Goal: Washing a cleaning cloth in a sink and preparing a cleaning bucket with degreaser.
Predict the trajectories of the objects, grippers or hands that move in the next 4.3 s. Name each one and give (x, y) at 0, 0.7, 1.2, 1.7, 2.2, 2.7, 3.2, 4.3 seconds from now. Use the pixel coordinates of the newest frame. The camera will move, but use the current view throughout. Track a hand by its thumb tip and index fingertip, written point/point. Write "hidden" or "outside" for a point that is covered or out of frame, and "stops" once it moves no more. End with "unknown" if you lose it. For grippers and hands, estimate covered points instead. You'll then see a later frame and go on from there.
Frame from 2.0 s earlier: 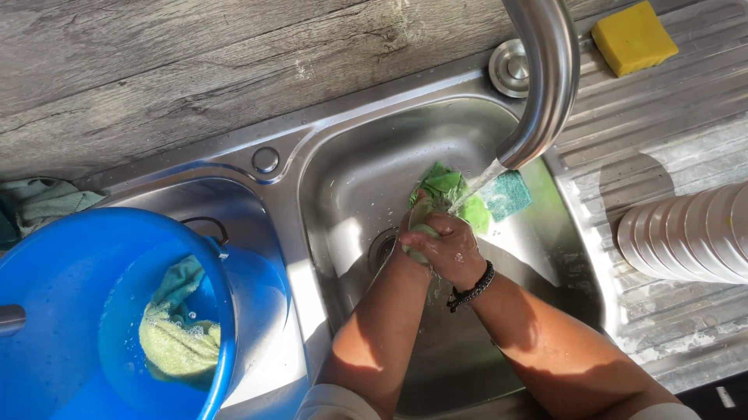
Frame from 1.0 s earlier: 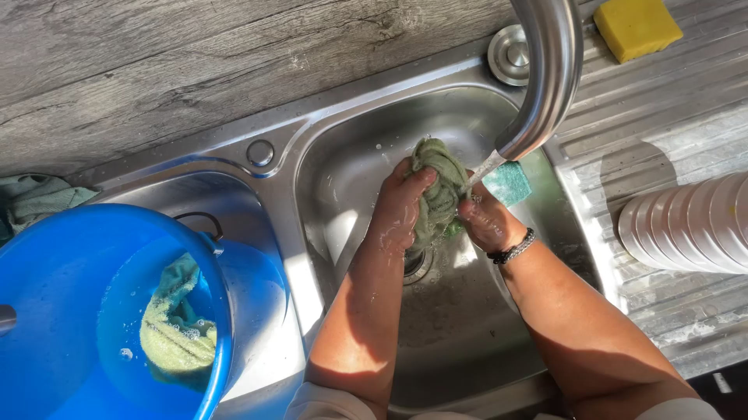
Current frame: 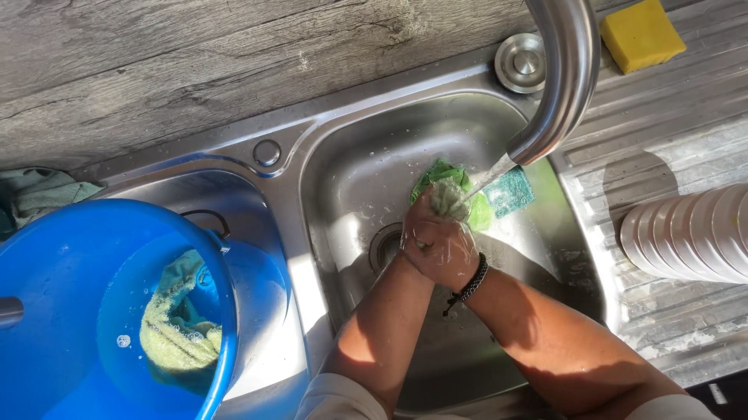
pale olive-green cloth: (448, 202) (429, 188) (438, 184) (446, 190) (433, 173) (445, 193) (480, 196) (525, 188)
left hand: (437, 188)/(450, 189) (380, 156)/(397, 149) (431, 177)/(443, 178) (417, 165)/(433, 161) (364, 157)/(374, 152) (437, 181)/(449, 184) (459, 177)/(467, 181) (468, 193)/(456, 164)
right hand: (414, 224)/(423, 225) (485, 211)/(480, 195) (435, 183)/(441, 191) (477, 169)/(488, 163) (500, 174)/(509, 162) (453, 186)/(453, 189) (514, 138)/(519, 140) (623, 157)/(608, 152)

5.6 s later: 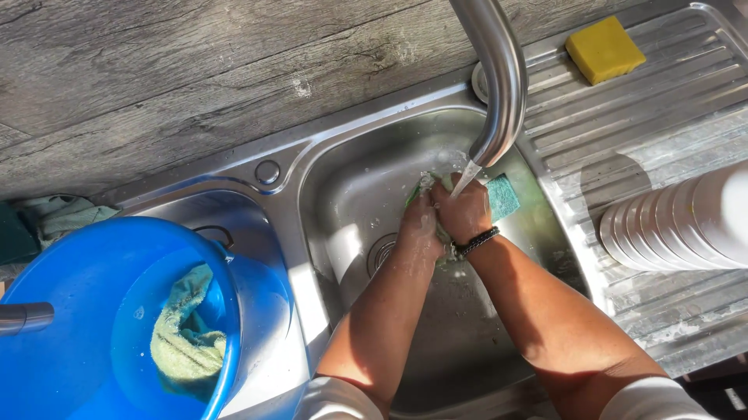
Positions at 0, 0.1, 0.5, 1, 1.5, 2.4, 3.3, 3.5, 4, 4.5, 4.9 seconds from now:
pale olive-green cloth: (432, 201) (419, 210) (414, 214) (443, 190) (421, 201) (426, 213) (425, 185) (409, 194) (441, 230) (423, 237) (434, 228)
left hand: (424, 192)/(439, 191) (416, 186)/(434, 188) (418, 175)/(434, 183) (457, 166)/(448, 163) (371, 171)/(404, 172) (420, 198)/(430, 202) (404, 186)/(414, 180) (378, 164)/(395, 166) (427, 195)/(444, 199) (420, 189)/(437, 193) (429, 225)/(426, 211)
right hand: (430, 194)/(432, 188) (417, 207)/(425, 207) (411, 207)/(420, 209) (450, 179)/(434, 165) (463, 163)/(447, 160) (414, 197)/(420, 206) (459, 176)/(459, 159) (463, 196)/(460, 172) (426, 185)/(431, 190) (410, 197)/(425, 215) (484, 132)/(489, 135)

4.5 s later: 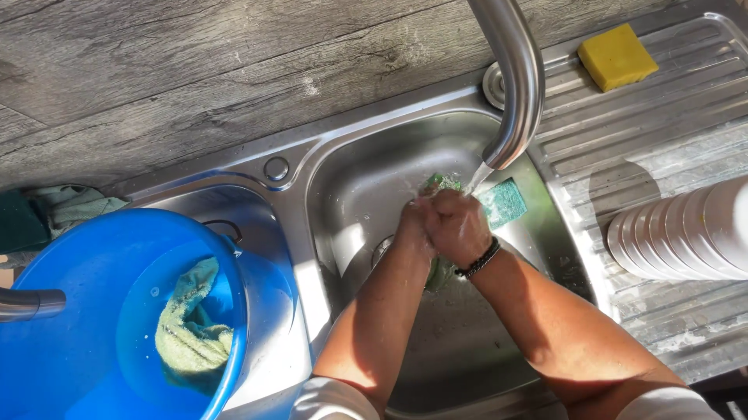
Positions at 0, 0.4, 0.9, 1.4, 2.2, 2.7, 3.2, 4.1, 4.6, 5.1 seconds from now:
pale olive-green cloth: (437, 239) (448, 230) (452, 241) (454, 243) (447, 226) (442, 204) (454, 236) (449, 221) (444, 208) (434, 209)
left hand: (434, 191)/(451, 195) (444, 227)/(439, 213) (445, 196)/(462, 201) (439, 204)/(461, 212) (466, 198)/(456, 201) (374, 157)/(405, 161) (440, 194)/(457, 198) (421, 194)/(438, 198) (446, 194)/(456, 201) (383, 190)/(390, 197)
right hand: (426, 198)/(441, 217) (502, 135)/(507, 138) (429, 195)/(443, 207) (435, 186)/(450, 203) (445, 171)/(448, 155) (493, 192)/(474, 186) (450, 200)/(450, 202) (487, 202)/(475, 175) (440, 204)/(448, 207) (450, 160)/(466, 168)

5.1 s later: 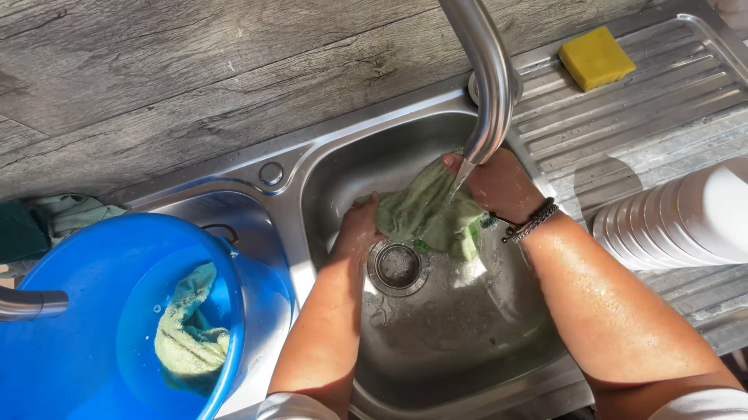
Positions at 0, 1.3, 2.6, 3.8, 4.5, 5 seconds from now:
pale olive-green cloth: (430, 210) (462, 174) (445, 193) (471, 193) (459, 190) (432, 242)
left hand: (380, 192)/(387, 199) (432, 192)/(432, 154) (422, 168)/(439, 169) (488, 191)/(466, 163) (474, 184)/(456, 172) (423, 211)/(435, 210)
right hand: (445, 161)/(460, 168) (498, 153)/(473, 145) (454, 168)/(456, 172) (481, 167)/(457, 171) (481, 165)/(470, 161) (432, 222)/(435, 220)

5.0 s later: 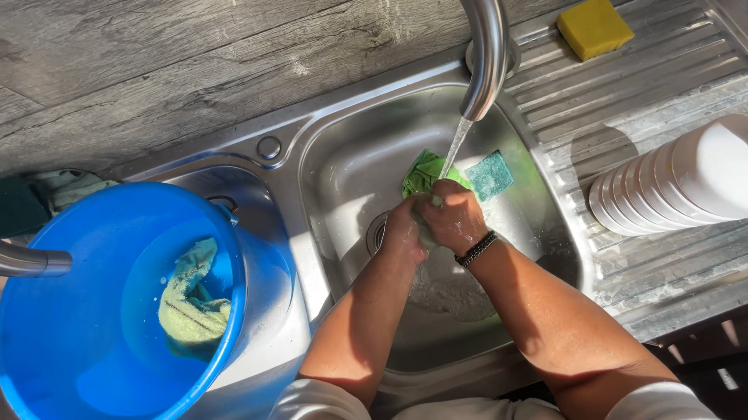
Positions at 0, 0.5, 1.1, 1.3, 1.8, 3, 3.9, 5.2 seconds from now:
pale olive-green cloth: (425, 226) (218, 202) (157, 303) stops
bright green cloth: (432, 176) (418, 193) (425, 205) (461, 184) (485, 167) (456, 228) (427, 198) (456, 176)
left hand: (415, 194)/(427, 193) (190, 225)/(176, 230) (414, 225)/(392, 186) (449, 215)/(435, 201) (421, 156)/(411, 170) (437, 185)/(452, 193) (412, 178)/(434, 183) (453, 193)/(442, 166)
right hand: (423, 204)/(426, 202) (427, 189)/(427, 166) (432, 167)/(430, 160) (489, 132)/(481, 129) (530, 137)/(537, 134) (453, 169)/(460, 171) (415, 202)/(415, 198) (543, 92)/(535, 83)

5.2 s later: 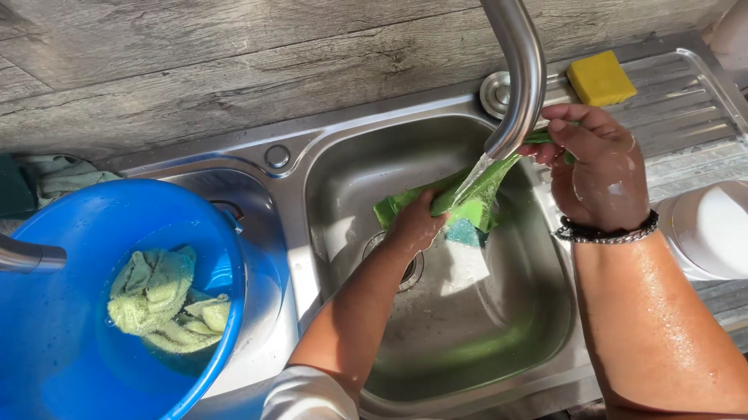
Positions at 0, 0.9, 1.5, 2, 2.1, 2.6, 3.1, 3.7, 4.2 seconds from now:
bright green cloth: (462, 196) (432, 219) (435, 221) (438, 193) (421, 176) (430, 227) (433, 233) (442, 221) (446, 243)
left hand: (453, 212)/(444, 185) (414, 183)/(434, 198) (421, 193)/(431, 207) (458, 152)/(457, 163) (414, 128)/(431, 135) (417, 209)/(428, 207) (430, 207)/(439, 211) (416, 192)/(432, 194) (430, 199)/(444, 200)
right hand: (557, 125)/(550, 116) (444, 198)/(435, 199) (424, 207)/(431, 211) (450, 204)/(441, 193) (448, 217)/(447, 204) (392, 250)/(397, 244) (425, 217)/(435, 225) (482, 225)/(476, 213) (436, 202)/(444, 215)

